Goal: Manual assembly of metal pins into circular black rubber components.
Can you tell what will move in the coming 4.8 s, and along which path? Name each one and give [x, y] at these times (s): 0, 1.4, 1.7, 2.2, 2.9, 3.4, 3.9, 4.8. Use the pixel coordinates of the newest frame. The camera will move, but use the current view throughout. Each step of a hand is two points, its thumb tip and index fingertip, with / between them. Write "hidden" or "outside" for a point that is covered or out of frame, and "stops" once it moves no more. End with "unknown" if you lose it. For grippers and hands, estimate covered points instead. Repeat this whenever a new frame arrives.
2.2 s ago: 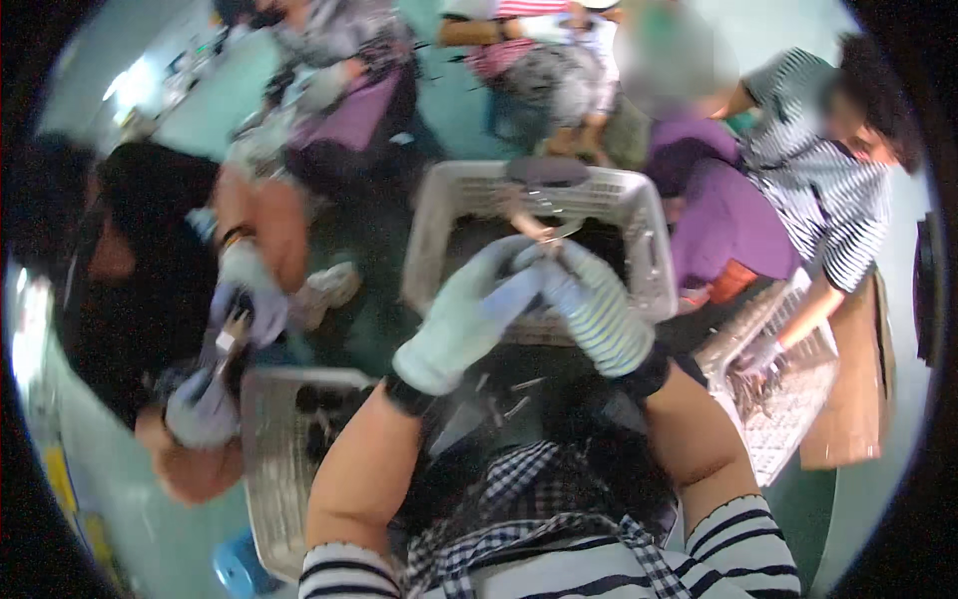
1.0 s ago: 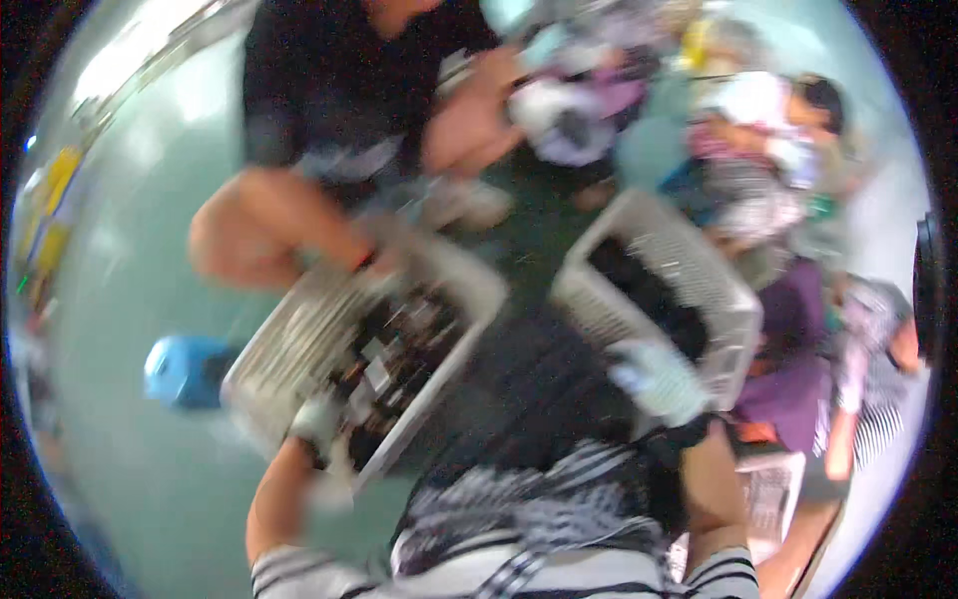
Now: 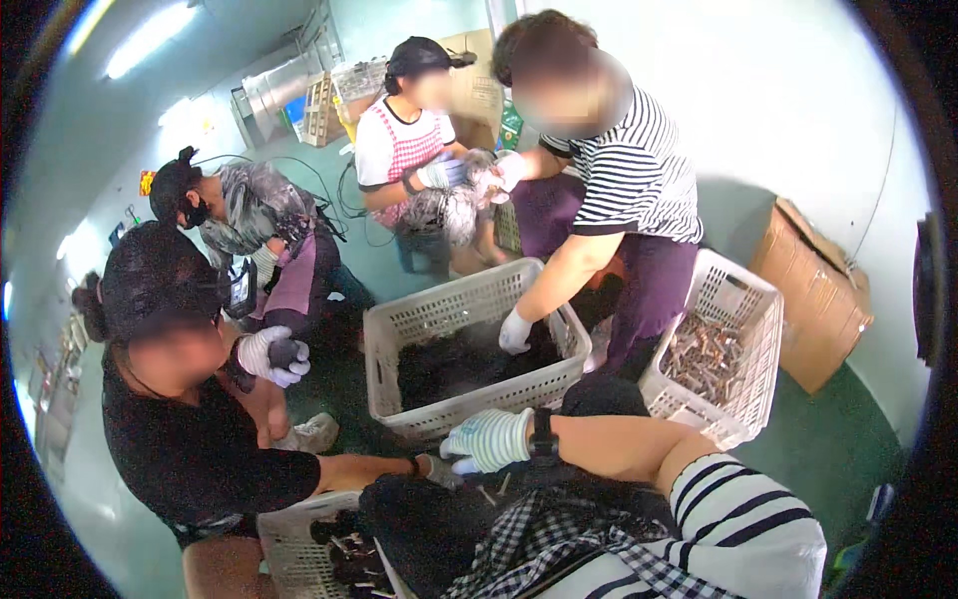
left hand: outside outside [357, 502]/[332, 464] [354, 372]/[358, 358] [364, 373]/[371, 350] [382, 372]/[386, 359] [387, 379]/[386, 366] [389, 384]/[387, 371]
right hand: [459, 470]/[454, 452] [469, 472]/[461, 454] [478, 464]/[469, 445] [523, 452]/[515, 435] [556, 453]/[556, 439] [560, 427]/[562, 412] [579, 443]/[582, 431] [572, 453]/[575, 438]

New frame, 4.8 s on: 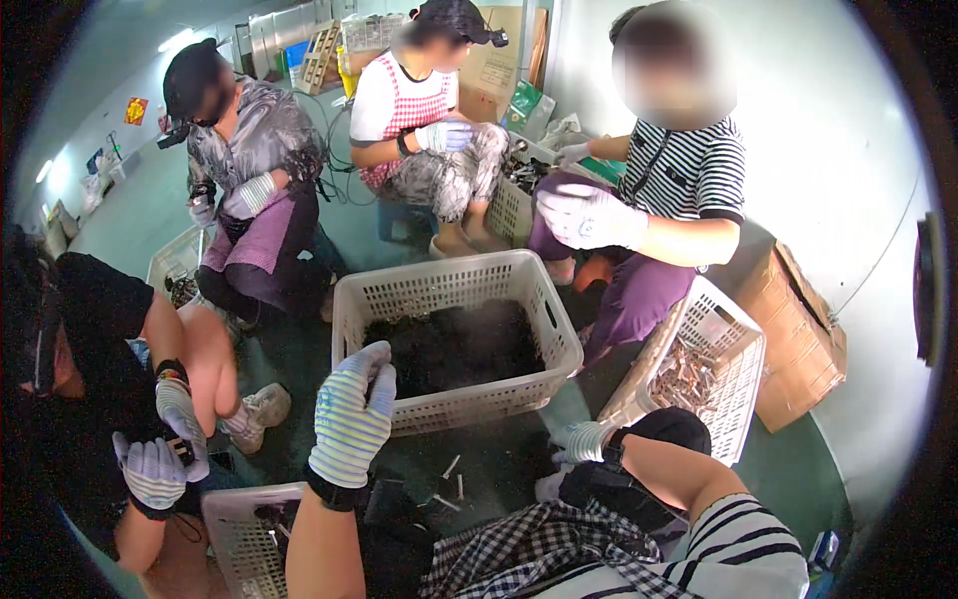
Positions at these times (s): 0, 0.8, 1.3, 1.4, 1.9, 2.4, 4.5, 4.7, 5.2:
left hand: [385, 370]/[384, 353] [391, 364]/[391, 345] [383, 357]/[384, 340] [380, 356]/[381, 339] [370, 334]/[371, 316] [372, 322]/[374, 305] [373, 322]/[373, 308] [381, 330]/[382, 321] [392, 351]/[393, 337]
right hand: [554, 460]/[555, 444] [554, 458]/[554, 444] [552, 457]/[553, 444] [552, 457]/[552, 443] [546, 450]/[547, 437] [548, 446]/[548, 432] [686, 316]/[673, 315] [699, 316]/[686, 319] [635, 388]/[623, 392]

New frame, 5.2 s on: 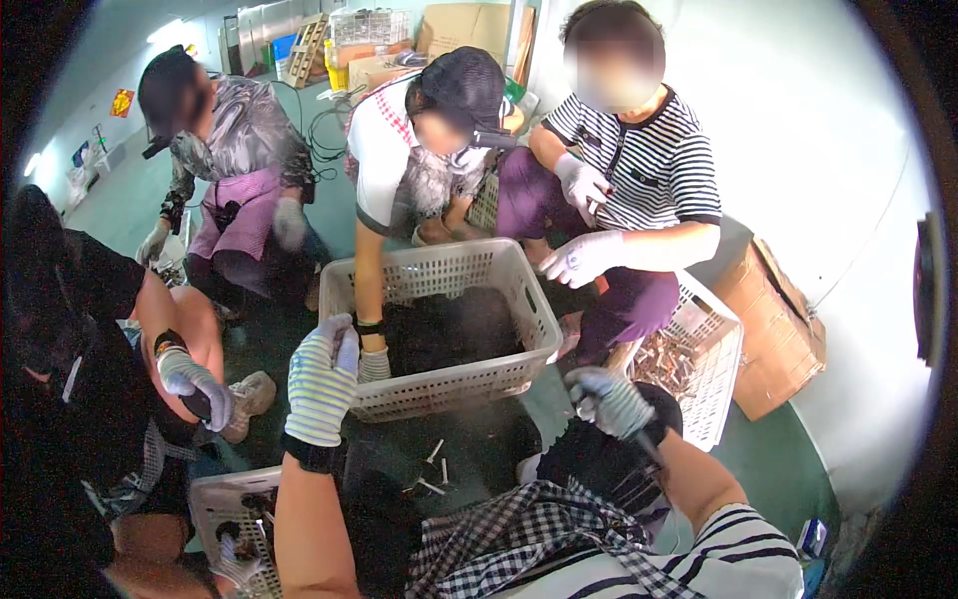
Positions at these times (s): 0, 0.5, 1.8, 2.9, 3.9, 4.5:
left hand: [350, 336]/[351, 323] [360, 351]/[359, 337] [372, 353]/[368, 344] [445, 362]/[433, 359] [426, 335]/[414, 321] [411, 329]/[399, 314]
right hand: [586, 375]/[576, 379] [762, 113]/[744, 96] [406, 461]/[398, 452] [406, 434]/[387, 415] [439, 411]/[430, 398] [448, 404]/[442, 395]

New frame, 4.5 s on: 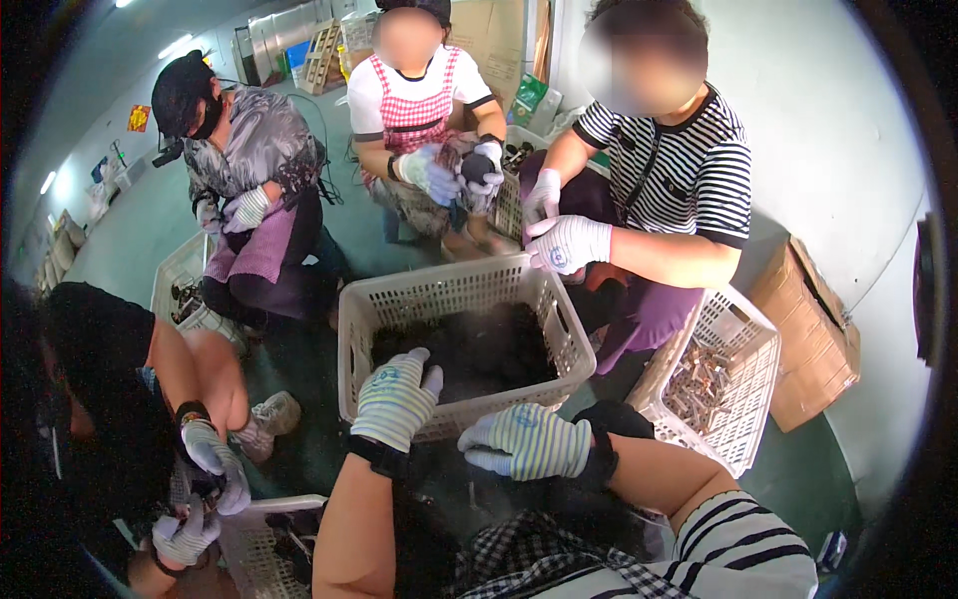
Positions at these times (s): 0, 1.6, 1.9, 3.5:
left hand: [434, 369]/[420, 351] [397, 381]/[384, 365] [408, 392]/[394, 374] [347, 364]/[366, 365]
right hand: [474, 460]/[469, 447] [485, 504]/[480, 497] [499, 499]/[498, 495] [757, 221]/[754, 217]

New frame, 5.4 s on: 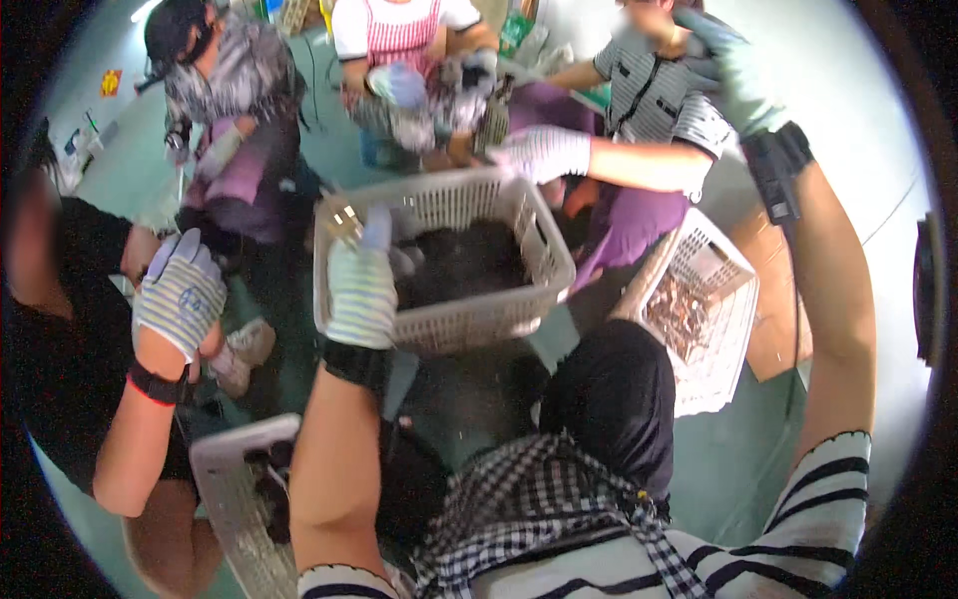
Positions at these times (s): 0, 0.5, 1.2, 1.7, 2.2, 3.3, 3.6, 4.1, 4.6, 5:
copper-coloured forked metal clip: [343, 220] [359, 211] [416, 236] [366, 282] [342, 273] [396, 306] [384, 331] [422, 357] [519, 442] [505, 460]
handful of metal pins: hidden hidden hidden hidden hidden hidden hidden hidden [754, 295] [506, 330]
left hand: [381, 209]/[393, 215] [401, 228]/[407, 222] [442, 265]/[446, 253] [412, 303]/[404, 288] [357, 302]/[352, 296] [418, 329]/[410, 330] [406, 344]/[400, 343] [436, 367]/[436, 353] [531, 443]/[532, 426] [524, 460]/[530, 434]
right hand: [690, 51]/[676, 21] [398, 277]/[405, 209] [548, 237]/[532, 209] [661, 394]/[670, 387] [662, 336]/[675, 307] [530, 133]/[533, 126] [660, 350]/[654, 346] [657, 361]/[666, 351] [733, 319]/[753, 277] [534, 348]/[487, 302]

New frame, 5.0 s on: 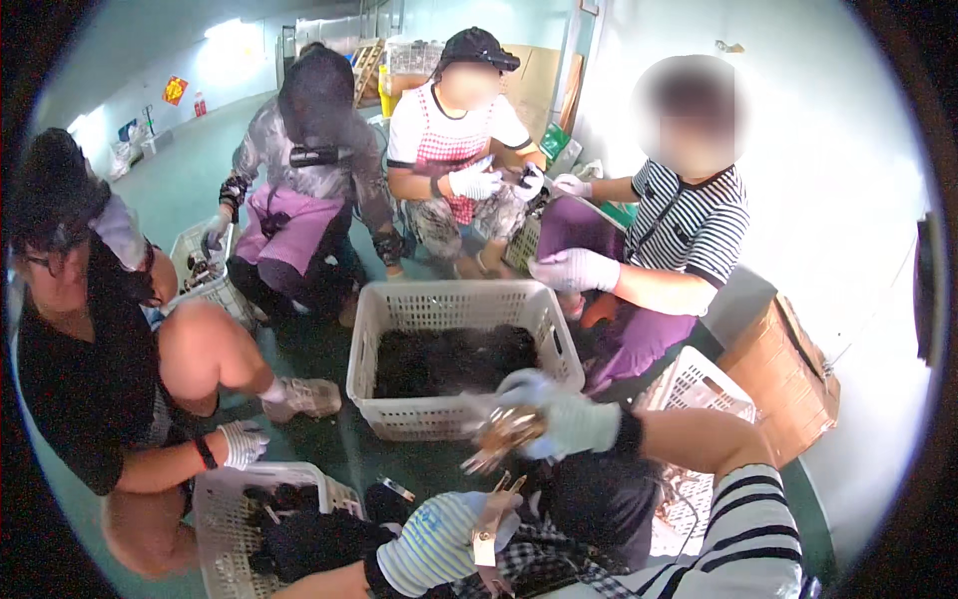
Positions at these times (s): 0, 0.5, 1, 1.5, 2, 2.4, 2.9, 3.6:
copper-coloured forked metal clip: [489, 532] [470, 504] [438, 450] [350, 387] [425, 385] [426, 399] [429, 396] [377, 426]
left hand: [505, 533]/[513, 514] [480, 483]/[497, 482] [447, 452]/[442, 442] [388, 396]/[391, 394] [454, 393]/[453, 391] [453, 401]/[452, 400] [456, 399]/[456, 397] [404, 420]/[400, 416]
right hand: [526, 449]/[492, 410] [408, 494]/[391, 481] [429, 482]/[407, 467] [659, 438]/[651, 438] [590, 513]/[596, 486] [589, 515]/[595, 492] [620, 525]/[623, 510] unknown

